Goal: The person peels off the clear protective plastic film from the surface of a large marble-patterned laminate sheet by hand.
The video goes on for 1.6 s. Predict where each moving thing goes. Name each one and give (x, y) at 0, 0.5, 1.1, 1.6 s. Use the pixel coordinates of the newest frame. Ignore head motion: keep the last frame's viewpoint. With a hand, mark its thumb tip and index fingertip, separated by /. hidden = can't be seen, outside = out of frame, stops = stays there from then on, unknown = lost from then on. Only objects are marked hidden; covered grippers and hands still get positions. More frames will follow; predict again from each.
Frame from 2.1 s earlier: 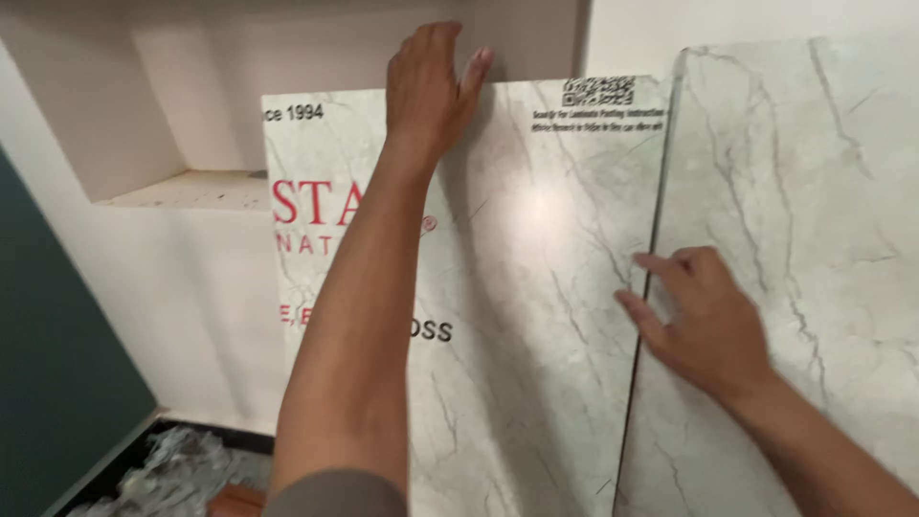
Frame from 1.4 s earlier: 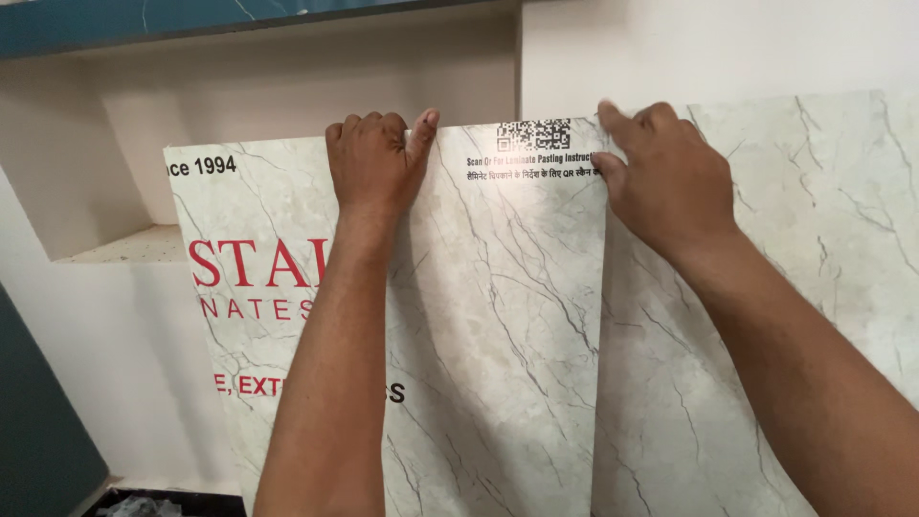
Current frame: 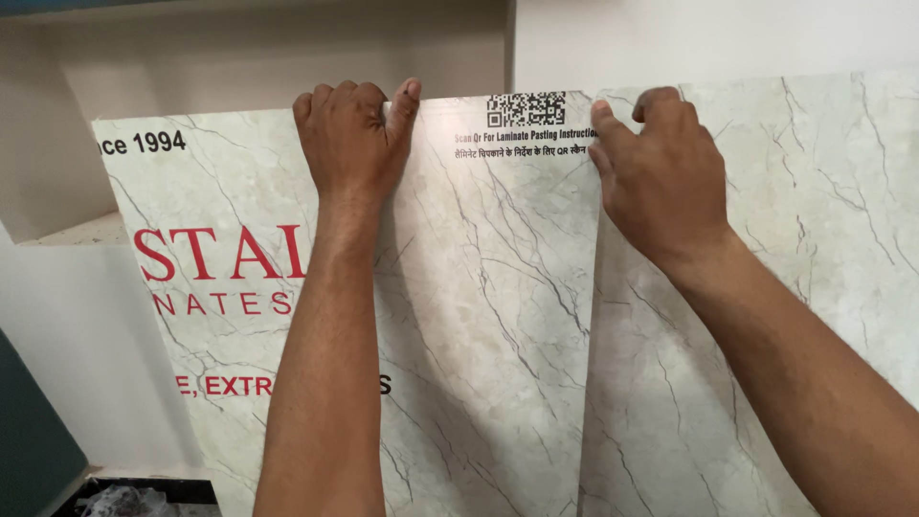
large marble-patterned laminate sheet: (385, 323) (384, 326) (378, 328) (443, 323)
left hand: (420, 83)/(382, 132) (416, 84)/(378, 134) (403, 87)/(371, 132) (449, 84)/(410, 124)
right hand: (593, 148)/(601, 114) (585, 133)/(580, 89) (569, 141)/(564, 103) (616, 136)/(640, 106)

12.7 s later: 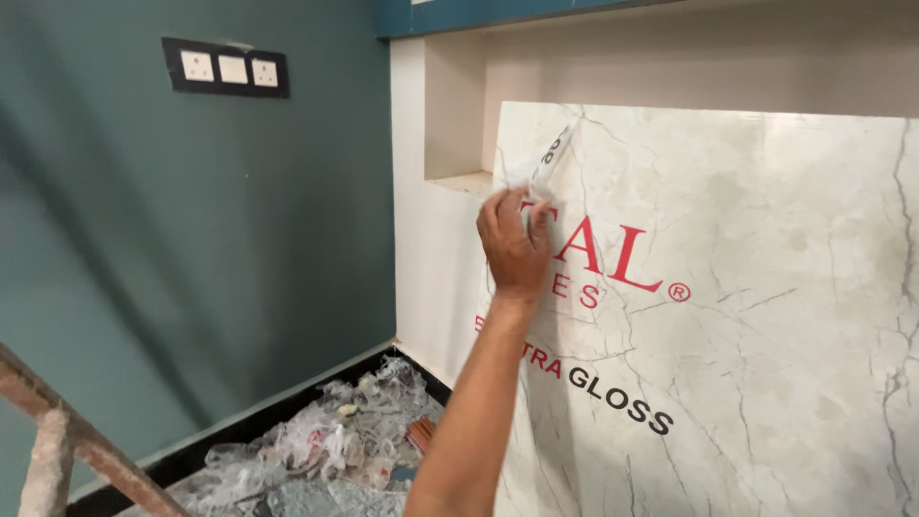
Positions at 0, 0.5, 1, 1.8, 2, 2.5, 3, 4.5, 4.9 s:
large marble-patterned laminate sheet: hidden hidden (717, 340) (759, 346) (747, 373) (667, 330) (734, 419) (813, 388) (813, 388)
clear printed protective plastic film: (543, 175) (537, 165) (535, 172) (596, 141) (558, 163) hidden hidden (693, 196) (676, 201)
left hand: (548, 204)/(517, 186) (518, 169)/(516, 159) (512, 169)/(510, 167) (609, 122)/(601, 125) (591, 164)/(586, 168) (618, 234)/(614, 238) (605, 214)/(605, 218) (690, 189)/(685, 183) (684, 214)/(677, 168)

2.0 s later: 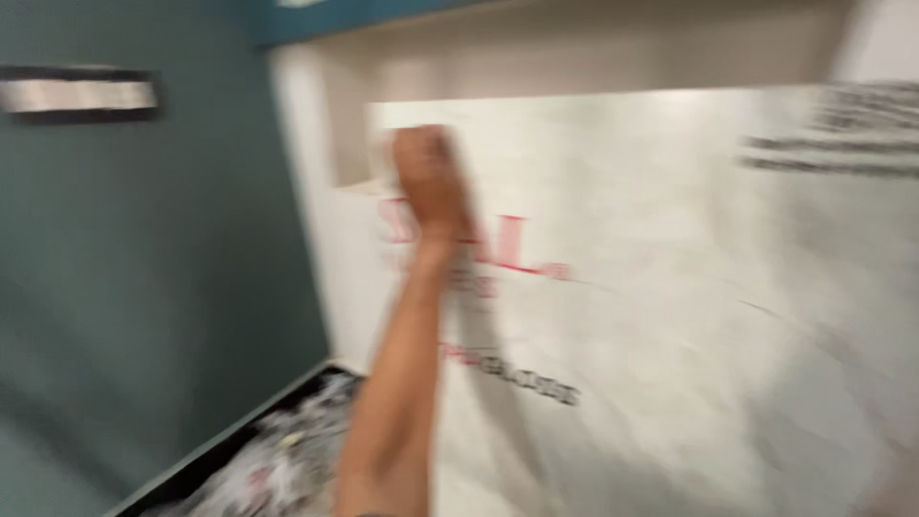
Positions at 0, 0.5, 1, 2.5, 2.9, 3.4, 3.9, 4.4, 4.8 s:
large marble-patterned laminate sheet: (632, 316) (559, 293) (632, 369) (723, 328) stops
clear printed protective plastic film: (438, 144) hidden hidden (565, 160) (552, 167) (572, 161) (579, 160) stops
left hand: (470, 141)/(467, 146) (513, 205)/(510, 210) (493, 188)/(494, 193) (563, 154)/(557, 148) (563, 178)/(549, 135) (566, 173)/(568, 152) (570, 176)/(571, 156) stops
right hand: (701, 111)/(787, 69) (769, 351)/(758, 324) outside (570, 146)/(556, 134) (564, 175)/(554, 166) (616, 120)/(586, 117) (621, 116)/(613, 109) (679, 64)/(667, 59) (631, 117)/(625, 120)

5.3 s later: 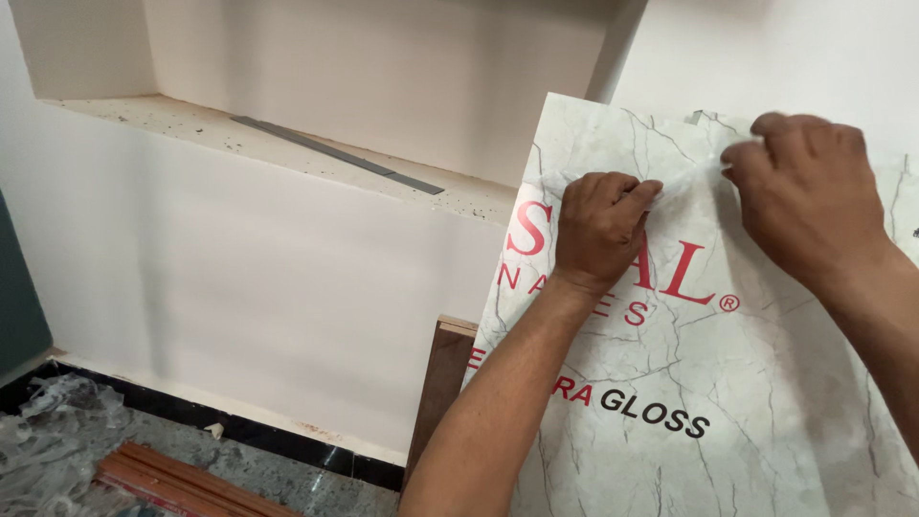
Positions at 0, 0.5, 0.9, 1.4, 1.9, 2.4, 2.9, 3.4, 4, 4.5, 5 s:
clear printed protective plastic film: (675, 184) (681, 188) (718, 202) (756, 198) (765, 206) (786, 210) (799, 228) (822, 235) (827, 233) (847, 210) (848, 224)
left hand: (649, 198)/(657, 186) (642, 204)/(659, 183) (704, 219)/(695, 151) (726, 199)/(742, 190) (740, 216)/(762, 184) (764, 207)/(787, 193) (771, 224)/(798, 213) (803, 231)/(828, 210) (804, 240)/(833, 220) (825, 222)/(842, 184) (828, 224)/(851, 206)
right hand: (739, 167)/(744, 145) (733, 179)/(745, 170) (767, 208)/(757, 203) (782, 215)/(834, 154) (809, 209)/(806, 200) (807, 246)/(801, 221) (855, 223)/(851, 207) (854, 260)/(848, 229) (897, 210)/(887, 203) outside (852, 144)/(873, 133)

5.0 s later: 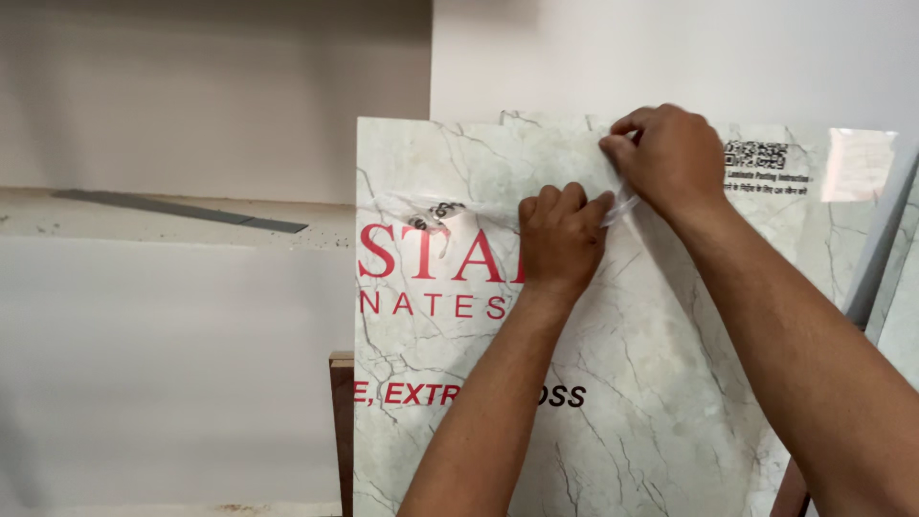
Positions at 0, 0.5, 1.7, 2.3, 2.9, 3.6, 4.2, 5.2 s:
left hand: (602, 213)/(612, 196) (597, 216)/(608, 193) (599, 222)/(612, 203) (599, 223)/(613, 202) (597, 224)/(611, 208) (597, 224)/(613, 209) (599, 230)/(614, 210) (596, 233)/(612, 215)
right hand: (605, 145)/(619, 134) (604, 139)/(618, 144) (645, 181)/(617, 167) (654, 182)/(647, 170) (649, 163)/(658, 170) (635, 182)/(647, 187) (641, 169)/(645, 172) (623, 176)/(635, 159)

